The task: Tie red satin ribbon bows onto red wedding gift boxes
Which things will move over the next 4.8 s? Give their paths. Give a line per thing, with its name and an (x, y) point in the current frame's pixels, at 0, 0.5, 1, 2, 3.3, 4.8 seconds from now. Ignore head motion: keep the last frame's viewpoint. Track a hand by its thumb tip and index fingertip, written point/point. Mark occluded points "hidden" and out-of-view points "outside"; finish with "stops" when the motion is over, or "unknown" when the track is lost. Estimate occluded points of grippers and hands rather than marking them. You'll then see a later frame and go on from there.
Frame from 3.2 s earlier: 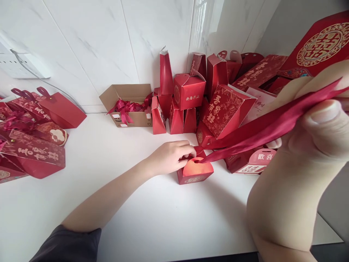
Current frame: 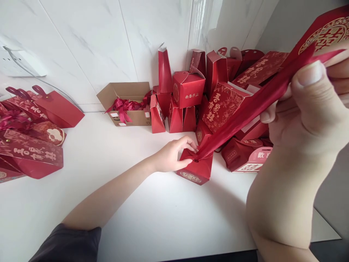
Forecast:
small red wedding gift box: (195, 168) (194, 174) (193, 172) (191, 174) (182, 171) (186, 171)
red satin ribbon: (254, 106) (230, 111) (242, 113) (249, 114) (187, 150) (199, 150)
left hand: (192, 161)/(198, 150) (201, 169)/(202, 161) (200, 169)/(199, 163) (196, 167)/(197, 166) (186, 163)/(188, 165) (189, 161)/(191, 163)
right hand: (294, 66)/(296, 70) (255, 73)/(258, 83) (281, 73)/(296, 91) (286, 75)/(302, 94) (193, 148)/(187, 146) (221, 146)/(224, 139)

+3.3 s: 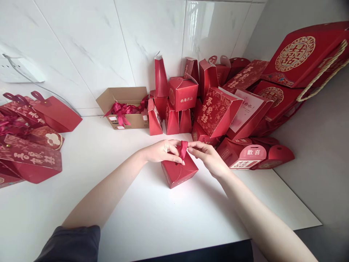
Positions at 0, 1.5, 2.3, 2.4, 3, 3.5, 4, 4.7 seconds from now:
red satin ribbon: (184, 150) (195, 149) (191, 153) (193, 153) (192, 157) (190, 159) (188, 153) (190, 155)
left hand: (183, 162)/(185, 164) (185, 160)/(187, 162) (185, 160)/(187, 162) (186, 158)/(188, 161) (184, 157)/(186, 156) (182, 152)/(182, 151) (186, 156)/(187, 160) (191, 150)/(187, 158)
right hand: (188, 148)/(183, 146) (213, 145)/(216, 139) (210, 155)/(210, 156) (211, 153)/(213, 154) (212, 168)/(213, 167) (204, 161)/(205, 161) (182, 137)/(184, 138) (190, 136)/(187, 143)

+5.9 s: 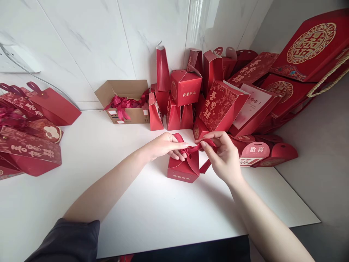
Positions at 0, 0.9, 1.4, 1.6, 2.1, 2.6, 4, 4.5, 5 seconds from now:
red satin ribbon: (190, 150) (188, 158) (188, 155) (188, 155) (185, 150) (185, 149) (209, 151) (193, 151) (192, 151)
left hand: (192, 145)/(189, 154) (186, 160)/(191, 155) (190, 149)/(185, 153) (190, 148)/(185, 153) (190, 152)/(187, 153) (189, 152)/(185, 152) (192, 154)/(187, 153) (193, 154)/(187, 154) (188, 159)/(188, 155)
right hand: (203, 145)/(205, 140) (199, 144)/(195, 147) (193, 150)/(191, 152) (193, 152)/(190, 152) (196, 155)/(194, 153) (193, 155)/(192, 154) (237, 134)/(218, 136) (200, 149)/(201, 159) (198, 150)/(203, 157)

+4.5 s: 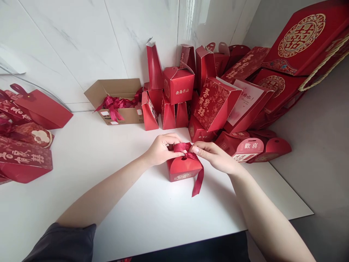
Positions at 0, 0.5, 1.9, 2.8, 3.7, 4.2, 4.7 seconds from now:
red satin ribbon: (187, 151) (186, 151) (182, 155) (186, 154) (184, 152) (181, 154) (180, 152)
left hand: (187, 154)/(181, 154) (182, 160)/(183, 155) (152, 153)/(151, 162) (176, 154)/(171, 162) (181, 152)/(168, 163) (173, 158)/(173, 164) (172, 149)/(167, 156)
right hand: (194, 148)/(196, 158) (192, 150)/(197, 156) (198, 148)/(206, 152) (193, 150)/(201, 157) (194, 149)/(202, 157) (193, 149)/(203, 157) (194, 150)/(199, 156)

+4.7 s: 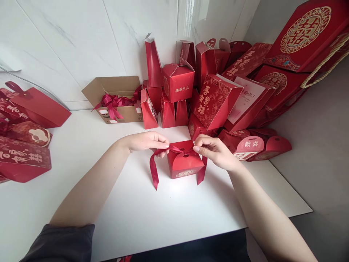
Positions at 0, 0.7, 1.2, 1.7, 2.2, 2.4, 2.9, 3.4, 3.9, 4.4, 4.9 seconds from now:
small red wedding gift box: (185, 161) (185, 163) (189, 161) (189, 159) (188, 154) (188, 154) (187, 156) (186, 157) (186, 155) (186, 157) (185, 158)
red satin ribbon: (179, 151) (189, 151) (187, 150) (186, 149) (186, 146) (185, 146) (187, 147) (185, 148) (183, 146) (178, 151) (184, 146)
left hand: (172, 147)/(166, 155) (179, 150)/(169, 157) (185, 147)/(174, 158) (182, 147)/(173, 154) (185, 153)/(170, 156) (183, 155)/(167, 154) (183, 147)/(174, 154) (180, 148)/(173, 155) (175, 145)/(174, 150) (181, 142)/(185, 145) (182, 141)/(181, 148)
right hand: (194, 148)/(199, 155) (196, 145)/(200, 150) (197, 146)/(204, 151) (196, 142)/(204, 147) (196, 138)/(199, 144) (196, 137)/(199, 143) (195, 140)/(201, 149) (197, 143)/(202, 150) (197, 141)/(201, 147) (194, 143)/(199, 149) (196, 145)/(199, 153)

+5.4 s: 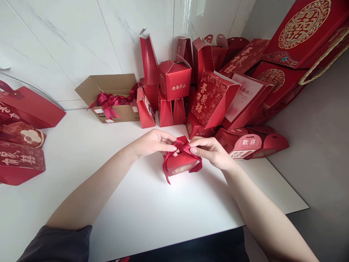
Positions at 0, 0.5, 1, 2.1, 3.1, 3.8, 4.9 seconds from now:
red satin ribbon: (182, 147) (178, 152) (180, 150) (179, 152) (179, 152) (177, 152) (178, 149)
left hand: (178, 150)/(183, 146) (178, 157)/(184, 154) (175, 145)/(173, 151) (172, 155)/(160, 159) (178, 149)/(175, 152) (178, 159)/(183, 154) (180, 151)/(181, 150)
right hand: (191, 150)/(185, 150) (184, 154)/(174, 151) (201, 144)/(201, 149) (190, 149)/(200, 156) (187, 151)/(196, 157) (184, 153)/(175, 151) (183, 150)/(186, 154)

